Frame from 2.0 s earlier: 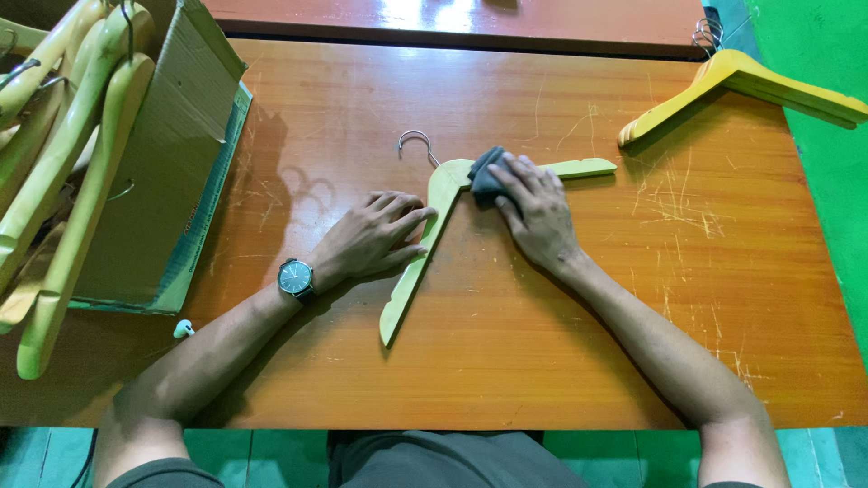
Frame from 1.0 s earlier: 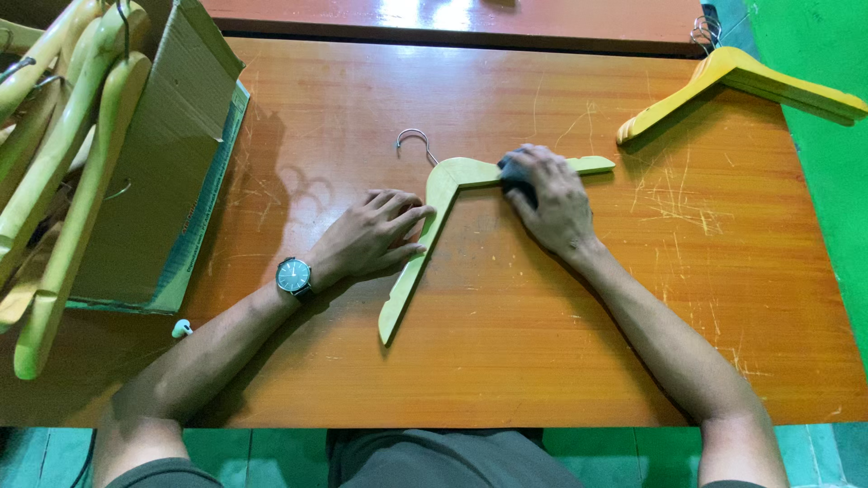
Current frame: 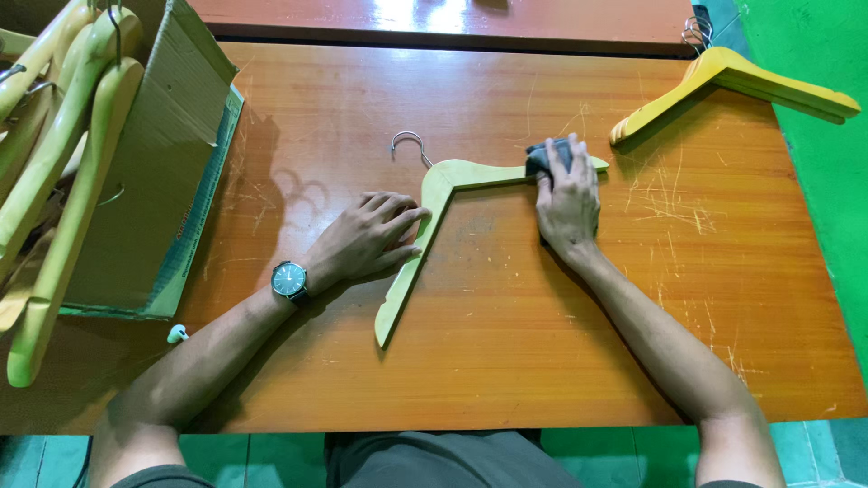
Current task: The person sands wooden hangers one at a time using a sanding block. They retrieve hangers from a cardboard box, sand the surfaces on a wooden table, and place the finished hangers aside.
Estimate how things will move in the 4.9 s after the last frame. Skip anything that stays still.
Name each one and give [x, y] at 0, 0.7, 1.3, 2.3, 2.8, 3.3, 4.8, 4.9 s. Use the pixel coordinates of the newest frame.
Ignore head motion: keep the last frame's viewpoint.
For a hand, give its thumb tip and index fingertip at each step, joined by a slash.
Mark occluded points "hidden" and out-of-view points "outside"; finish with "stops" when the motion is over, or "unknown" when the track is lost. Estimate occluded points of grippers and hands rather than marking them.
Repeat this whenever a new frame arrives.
dark gray sanding pad: [547, 159] [514, 169] [527, 165] [469, 189] [472, 190] [482, 177] [476, 182] [498, 171]
right hand: [538, 178]/[548, 141] [520, 189]/[515, 153] [519, 187]/[524, 156] [481, 217]/[471, 180] [481, 217]/[470, 183] [485, 206]/[479, 172] [487, 207]/[481, 175] [500, 194]/[501, 163]

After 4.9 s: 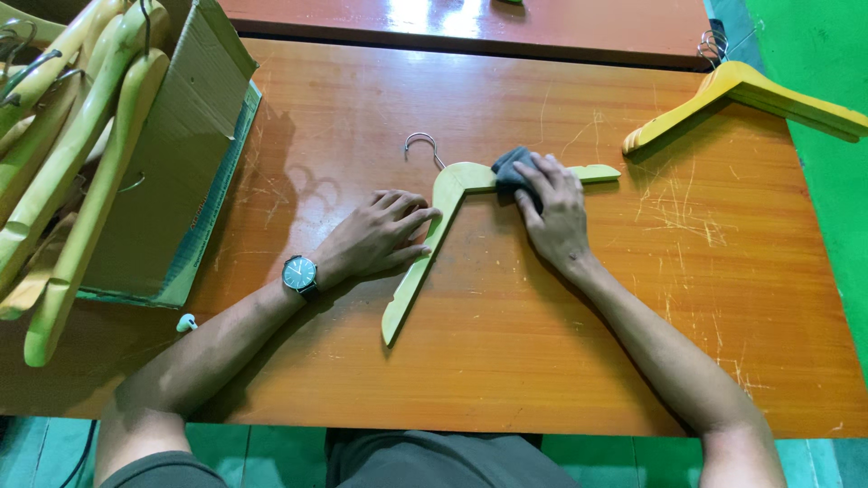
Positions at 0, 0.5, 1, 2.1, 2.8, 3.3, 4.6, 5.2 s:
dark gray sanding pad: [513, 172] [540, 164] [554, 160] [530, 165] [546, 163] [524, 170] [519, 175] [479, 192]
right hand: [513, 196]/[516, 164] [545, 183]/[552, 143] [555, 178]/[558, 143] [538, 185]/[540, 149] [551, 179]/[558, 141] [533, 189]/[535, 152] [530, 189]/[510, 167] [496, 217]/[486, 182]

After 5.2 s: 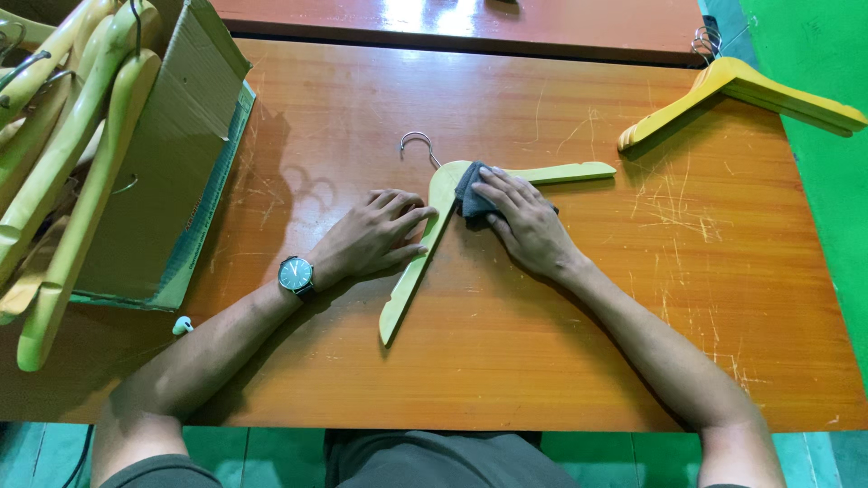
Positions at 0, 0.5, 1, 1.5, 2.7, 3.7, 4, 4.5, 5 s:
pale wooden hanger with metal hook: [450, 176] [448, 176] [453, 178] [456, 178] [456, 178] [466, 160] [467, 156] [457, 158] [462, 138]
dark gray sanding pad: [475, 191] [470, 192] [484, 180] [437, 242] [409, 315] [493, 174] [542, 149] [523, 157] [485, 242]
left hand: [424, 249]/[431, 212] [417, 239]/[430, 212] [419, 236]/[426, 202] [415, 232]/[421, 199] [409, 225]/[419, 199] [426, 242]/[423, 202] [427, 269]/[447, 221] [422, 264]/[431, 218] [398, 240]/[426, 204]
right hand: [491, 216]/[481, 181] [486, 217]/[478, 183] [492, 209]/[487, 176] [460, 263]/[443, 232] [430, 337]/[399, 318] [499, 200]/[497, 165] [540, 167]/[547, 138] [528, 180]/[528, 147] [487, 235]/[477, 199]

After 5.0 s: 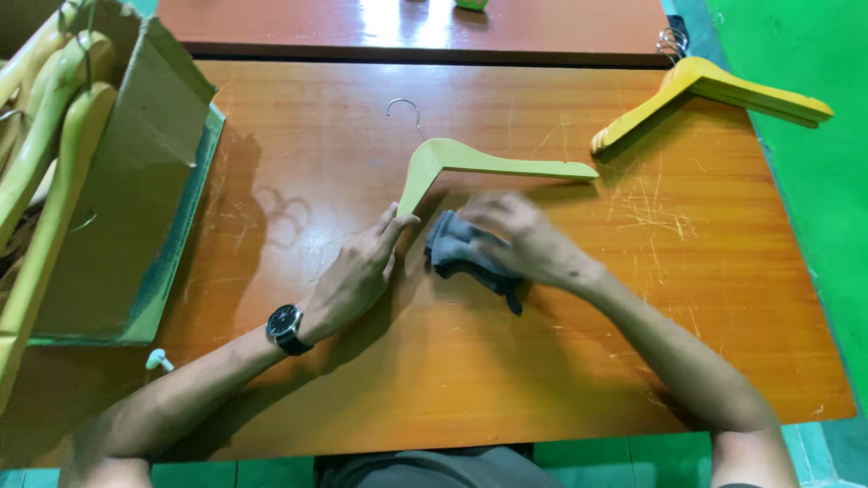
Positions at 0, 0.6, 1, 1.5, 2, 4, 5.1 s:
pale wooden hanger with metal hook: [438, 153] [628, 79] [723, 55] [730, 48] [721, 47] hidden hidden
left hand: [381, 256]/[407, 219] [518, 182]/[547, 142] [634, 136]/[664, 95] [655, 134]/[672, 86] [616, 128]/[647, 76] unknown
right hand: [469, 247]/[457, 212] [673, 115]/[679, 90] [768, 85]/[771, 66] [757, 86]/[768, 63] [743, 100]/[758, 76] outside outside

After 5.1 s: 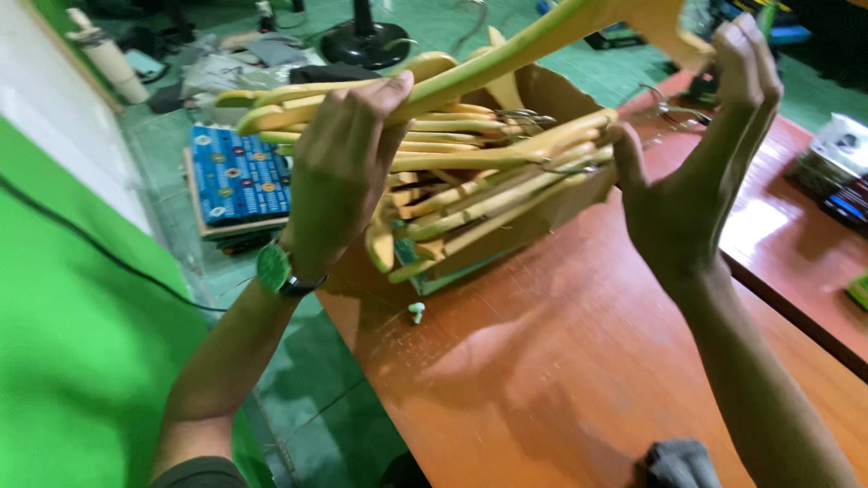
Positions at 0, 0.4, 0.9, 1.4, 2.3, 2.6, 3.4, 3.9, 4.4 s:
dark gray sanding pad: [682, 468] [682, 468] [682, 468] [682, 468] [747, 430] [740, 424] [706, 414] [729, 420] [698, 416]
pale wooden hanger with metal hook: [631, 11] [807, 173] [772, 400] [764, 432] [806, 445] [803, 449] [796, 439] stops
left hand: [416, 123]/[404, 81] [527, 269]/[547, 226] [641, 383]/[633, 362] [641, 401]/[647, 377] [649, 418]/[651, 390] [645, 445]/[664, 408] [651, 430]/[678, 406] [650, 431]/[677, 407] [640, 443]/[673, 407]
right hand: [610, 144]/[646, 88] [792, 232]/[860, 194] [781, 453]/[813, 425] [779, 481]/[802, 453] [750, 462]/[774, 434] [744, 451]/[765, 423] [719, 450]/[739, 414] [719, 445]/[748, 415] [705, 446]/[731, 415]

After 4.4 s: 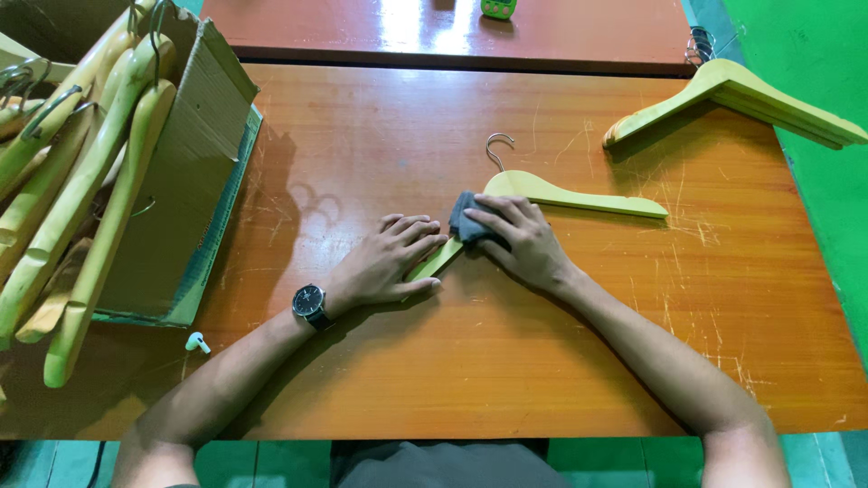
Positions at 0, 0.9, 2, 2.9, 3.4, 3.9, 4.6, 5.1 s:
dark gray sanding pad: [472, 218] [499, 195] [494, 195] [469, 227] [452, 252] [435, 274] [512, 183] [482, 205]
left hand: [442, 286]/[443, 236] [444, 278]/[442, 237] [441, 267]/[446, 232] [429, 250]/[431, 220] [421, 242]/[428, 218] [420, 243]/[429, 214] [437, 271]/[434, 227] [430, 249]/[433, 215]
right hand: [481, 240]/[474, 206] [495, 215]/[485, 192] [494, 217]/[482, 196] [471, 256]/[456, 234] [457, 284]/[441, 262] [452, 299]/[430, 279] [505, 208]/[501, 182] [488, 231]/[476, 206]

